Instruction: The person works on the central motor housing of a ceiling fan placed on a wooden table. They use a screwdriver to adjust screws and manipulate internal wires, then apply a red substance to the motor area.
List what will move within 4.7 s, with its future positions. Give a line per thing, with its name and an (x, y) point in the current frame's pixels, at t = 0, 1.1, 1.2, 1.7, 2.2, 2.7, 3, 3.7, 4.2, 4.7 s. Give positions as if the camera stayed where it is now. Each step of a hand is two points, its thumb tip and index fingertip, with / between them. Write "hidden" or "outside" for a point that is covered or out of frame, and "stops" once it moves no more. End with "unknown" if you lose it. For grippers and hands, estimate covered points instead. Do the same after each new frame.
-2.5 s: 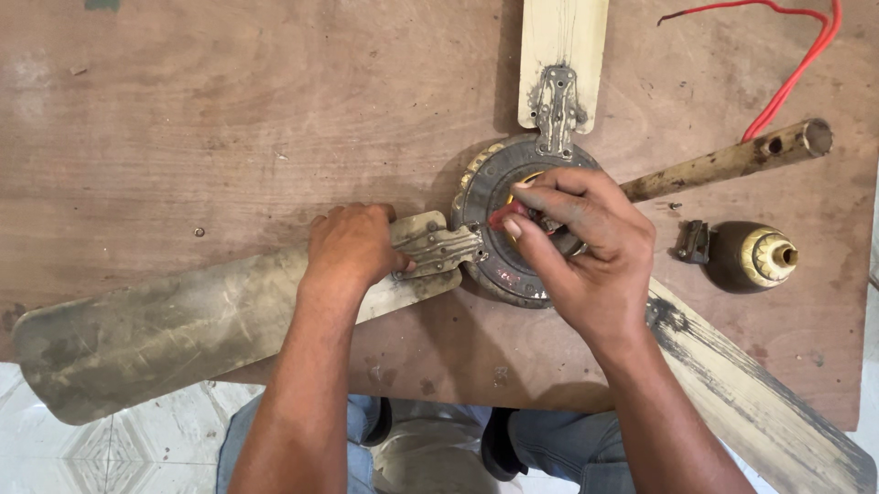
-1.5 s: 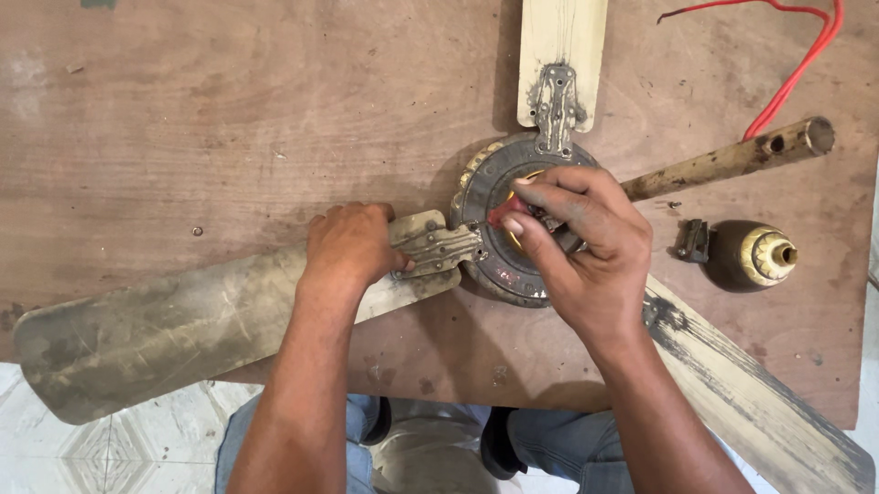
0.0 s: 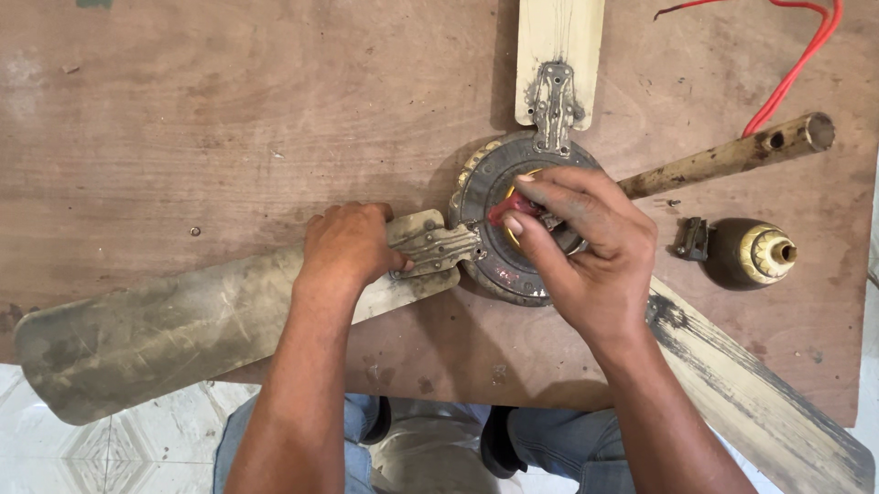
dirty beige fan blade: (236, 314) (239, 314) (239, 313) (227, 321) (227, 324) (248, 318) (249, 311) (278, 330) stops
left hand: (410, 271)/(391, 226) (412, 267)/(391, 226) (414, 260)/(390, 226) (415, 246)/(386, 227) (416, 248)/(385, 231) (411, 247)/(382, 232) (409, 246)/(380, 225) (481, 241)/(492, 195) (504, 224)/(496, 198) (503, 227)/(505, 198)
right hand: (515, 217)/(525, 183) (519, 220)/(533, 186) (519, 221)/(530, 185) (514, 222)/(528, 183) (516, 224)/(536, 187) (523, 215)/(535, 178) (503, 227)/(516, 183) (495, 223)/(509, 180) stops

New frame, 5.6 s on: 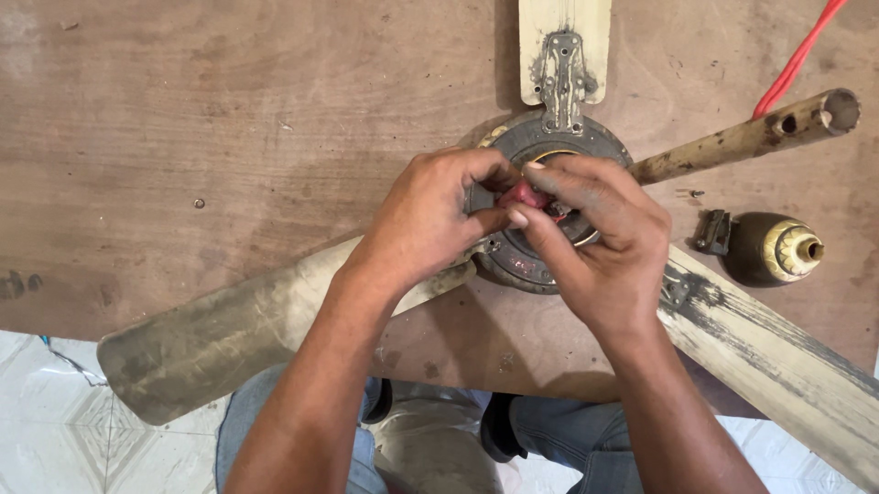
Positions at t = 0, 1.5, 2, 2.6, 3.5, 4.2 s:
left hand: (524, 222)/(514, 193) (523, 218)/(541, 179) (523, 220)/(525, 191) (526, 226)/(535, 181) (521, 228)/(510, 193) (531, 228)/(532, 200)
right hand: (519, 211)/(536, 170) (528, 210)/(551, 179) (522, 214)/(542, 179) (525, 212)/(541, 177) (523, 218)/(526, 182) (523, 213)/(532, 182)

